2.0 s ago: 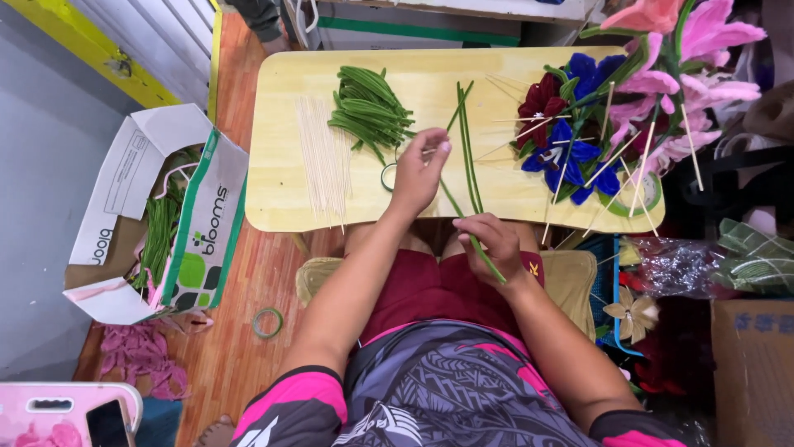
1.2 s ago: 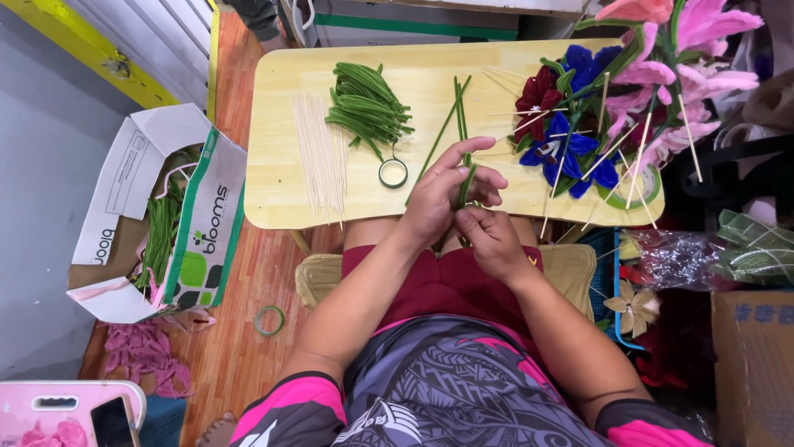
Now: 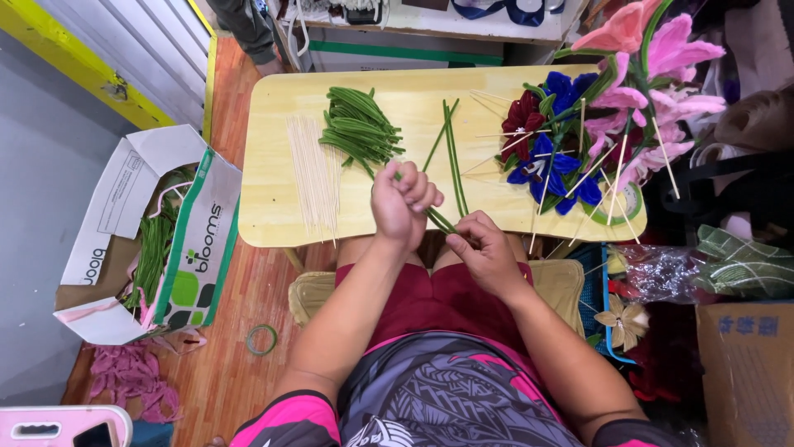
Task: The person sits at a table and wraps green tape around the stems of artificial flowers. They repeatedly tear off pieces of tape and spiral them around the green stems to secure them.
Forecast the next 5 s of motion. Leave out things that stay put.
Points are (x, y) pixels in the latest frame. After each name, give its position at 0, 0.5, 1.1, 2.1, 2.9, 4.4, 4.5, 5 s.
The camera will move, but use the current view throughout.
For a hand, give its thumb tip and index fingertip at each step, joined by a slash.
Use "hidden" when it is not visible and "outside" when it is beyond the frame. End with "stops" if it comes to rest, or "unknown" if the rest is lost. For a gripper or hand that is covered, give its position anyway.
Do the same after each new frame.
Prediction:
green pipe cleaner folded into a leaf: (433, 216) (431, 222) (430, 225) (388, 180) (377, 199) (370, 164) (378, 166) (419, 221)
green pipe cleaner: (433, 149) (433, 149) (433, 149) (433, 149) (421, 161) (373, 195) (373, 198) (400, 190)
left hand: (393, 164)/(398, 195) (392, 169)/(395, 198) (385, 167)/(389, 196) (391, 187)/(390, 172) (384, 184)/(380, 179) (382, 167)/(372, 165) (389, 170)/(381, 168) (415, 200)/(423, 172)
right hand: (451, 234)/(449, 236) (445, 232)/(434, 230) (447, 240)/(441, 231) (417, 214)/(407, 210) (413, 203)/(409, 194) (414, 184)/(411, 182) (415, 186)/(413, 185) (427, 187)/(427, 175)

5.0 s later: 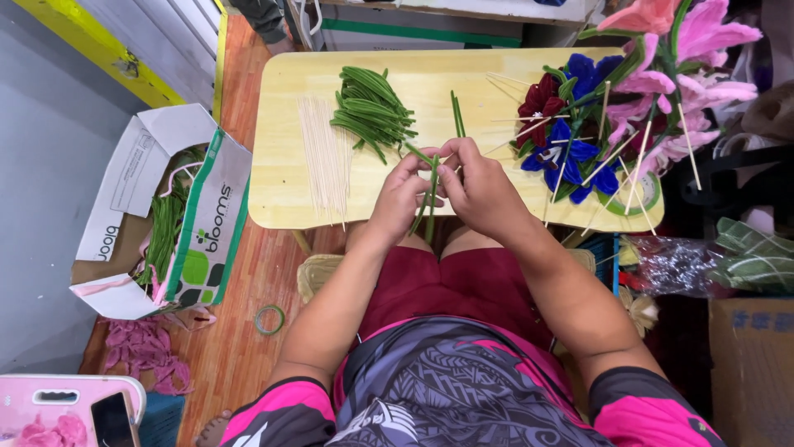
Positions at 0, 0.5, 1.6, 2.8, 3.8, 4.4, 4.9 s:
green pipe cleaner folded into a leaf: (432, 202) (375, 203) (465, 206) (477, 196) (438, 247) (444, 194) (451, 193)
green pipe cleaner: (424, 158) (426, 155) (462, 175) (520, 162) (500, 186) (480, 183) (448, 192)
left hand: (428, 181)/(437, 153) (358, 136)/(370, 133) (471, 182)/(471, 185) (480, 194)/(482, 197) (465, 225)/(464, 217) (455, 194)/(449, 193) (446, 188)/(442, 189)
right hand: (441, 168)/(441, 155) (493, 170)/(492, 167) (457, 173)/(455, 158) (577, 114)/(578, 105) (563, 115)/(557, 106) (592, 152)/(579, 160) (465, 199)/(458, 191)

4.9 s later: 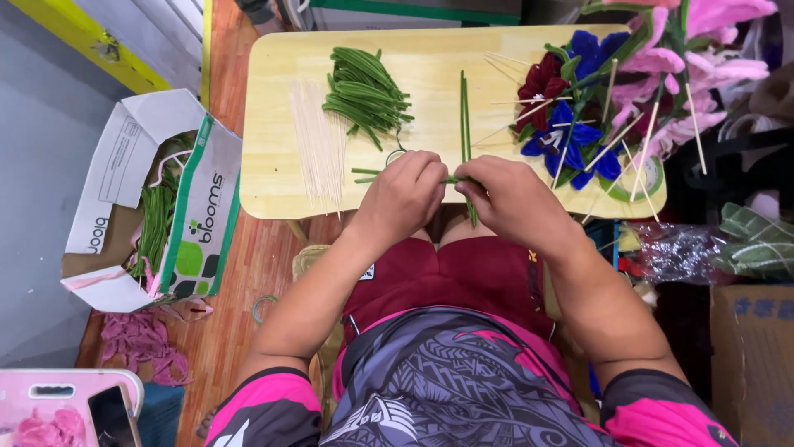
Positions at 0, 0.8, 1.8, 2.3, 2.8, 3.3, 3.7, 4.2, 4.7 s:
green pipe cleaner folded into a leaf: (449, 180) (449, 169) (419, 242) (414, 235) (441, 214) (431, 248) (473, 244) (461, 175) (469, 196)
green pipe cleaner: (447, 180) (445, 167) (448, 206) (452, 193) (415, 166) (439, 133) (422, 134) (465, 102) (437, 182)
left hand: (444, 174)/(439, 176) (444, 174)/(436, 174) (424, 200)/(432, 215) (447, 190)/(448, 185) (444, 185)/(448, 193) (446, 185)/(443, 194) (451, 187)/(464, 171) (455, 175)/(453, 168) (457, 181)/(450, 181)
right hand: (463, 186)/(457, 178) (459, 172)/(457, 175) (458, 193)/(450, 192) (458, 186)/(453, 184) (468, 175)/(464, 178) (458, 185)/(457, 192) (461, 181)/(456, 184) (465, 171)/(461, 171) (462, 166)/(456, 163)

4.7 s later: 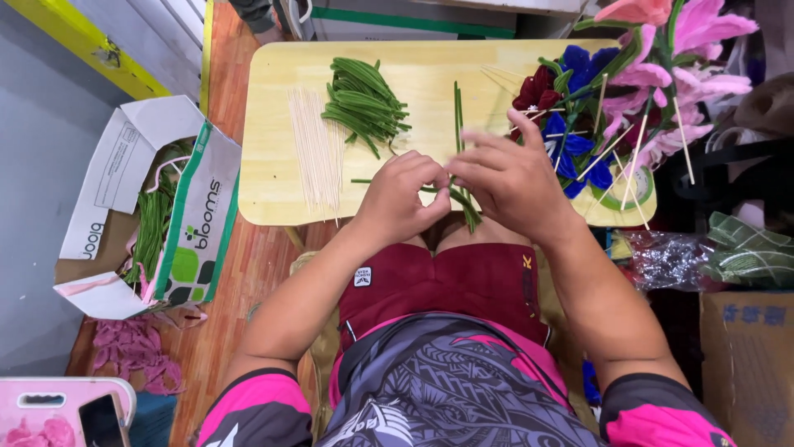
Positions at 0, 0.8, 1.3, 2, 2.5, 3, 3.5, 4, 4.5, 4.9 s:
green pipe cleaner folded into a leaf: (463, 202) (459, 172) (449, 181) (463, 220) (456, 214) (462, 212) (470, 227) (455, 214) (444, 197) (446, 197)
green pipe cleaner: (432, 189) (453, 168) (449, 181) (463, 220) (456, 214) (462, 212) (470, 227) (455, 214) (444, 197) (446, 197)
left hand: (451, 188)/(444, 189) (443, 176)/(443, 163) (444, 175)/(446, 172) (443, 176)/(444, 171) (435, 167)/(437, 164) (436, 165)/(437, 160) (433, 193)/(437, 181) (424, 184)/(425, 182) (419, 182)/(422, 180) (417, 182)/(419, 178)
right hand: (455, 173)/(450, 171) (462, 163)/(458, 164) (452, 171)/(448, 170) (453, 189)/(448, 188) (447, 187)/(443, 184) (448, 187)/(439, 187) (452, 207)/(440, 206) (455, 210)/(446, 203) (453, 206)/(444, 197) (464, 203)/(457, 209)

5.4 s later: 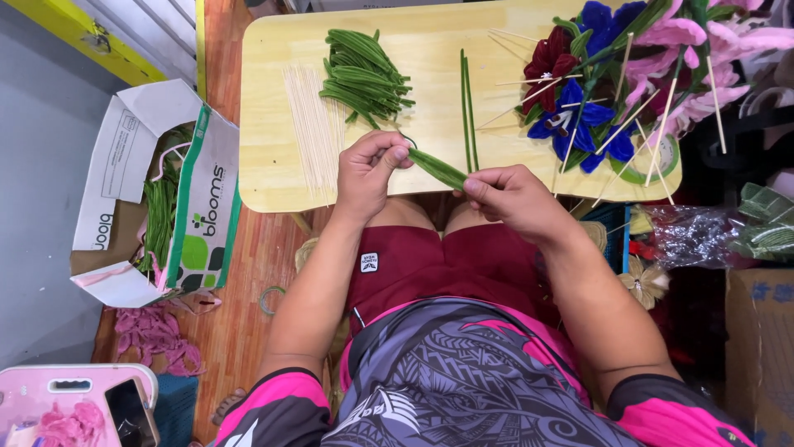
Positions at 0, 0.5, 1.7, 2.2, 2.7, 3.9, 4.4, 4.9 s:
green pipe cleaner folded into a leaf: (440, 170) (441, 156) (427, 140) (433, 136) (435, 133) (435, 185) (438, 189) (445, 177)
green pipe cleaner: (440, 170) (441, 156) (427, 140) (433, 136) (435, 133) (435, 185) (438, 189) (445, 177)
left hand: (405, 147)/(407, 145) (393, 137)/(395, 129) (432, 201)/(474, 137) (430, 194)/(463, 128) (378, 159)/(403, 101) (444, 188)/(449, 187) (442, 192)/(447, 192) (446, 176)/(443, 177)
right hand: (466, 183)/(456, 190) (487, 172)/(475, 187) (473, 159)/(478, 142) (469, 159)/(478, 141) (482, 157)/(487, 139) (451, 188)/(446, 186) (453, 193)/(451, 196) (461, 180)/(462, 173)

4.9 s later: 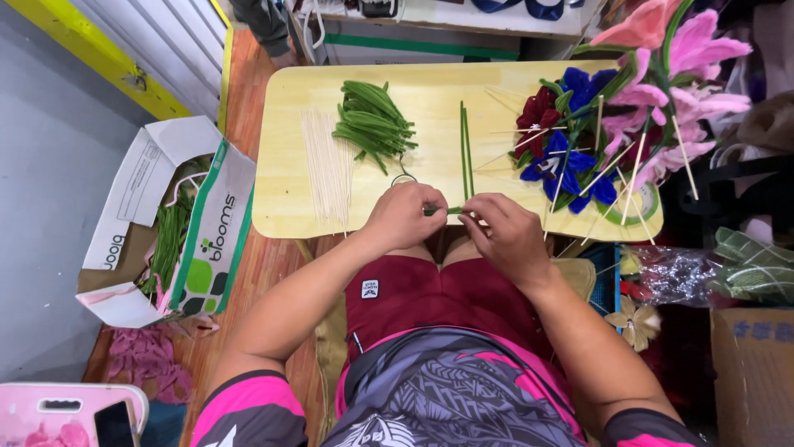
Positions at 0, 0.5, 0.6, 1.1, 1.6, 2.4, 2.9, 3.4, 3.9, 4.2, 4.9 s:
green pipe cleaner folded into a leaf: (447, 211) (449, 224) (458, 228) (457, 186) (457, 206) (438, 214) (440, 213) (443, 223) (455, 193) (437, 169) (428, 155)
green pipe cleaner: (447, 211) (449, 224) (458, 228) (457, 186) (457, 206) (438, 214) (440, 213) (443, 223) (455, 193) (437, 169) (428, 155)
left hand: (447, 211)/(445, 211) (452, 230)/(457, 227) (460, 232)/(463, 229) (459, 187)/(455, 188) (458, 217)/(454, 217) (451, 214)/(445, 217) (445, 214)/(441, 219) (450, 228)/(447, 228) (419, 203)/(439, 187) (458, 203)/(458, 196) (457, 174)/(455, 168)
right hand: (462, 214)/(462, 208) (456, 219)/(464, 219) (467, 217)/(469, 216) (468, 189)/(473, 191) (464, 208)/(460, 210) (455, 212)/(457, 215) (455, 226)/(449, 215) (455, 225)/(453, 224) (476, 203)/(470, 207) (462, 202)/(452, 211) (459, 190)/(458, 220)

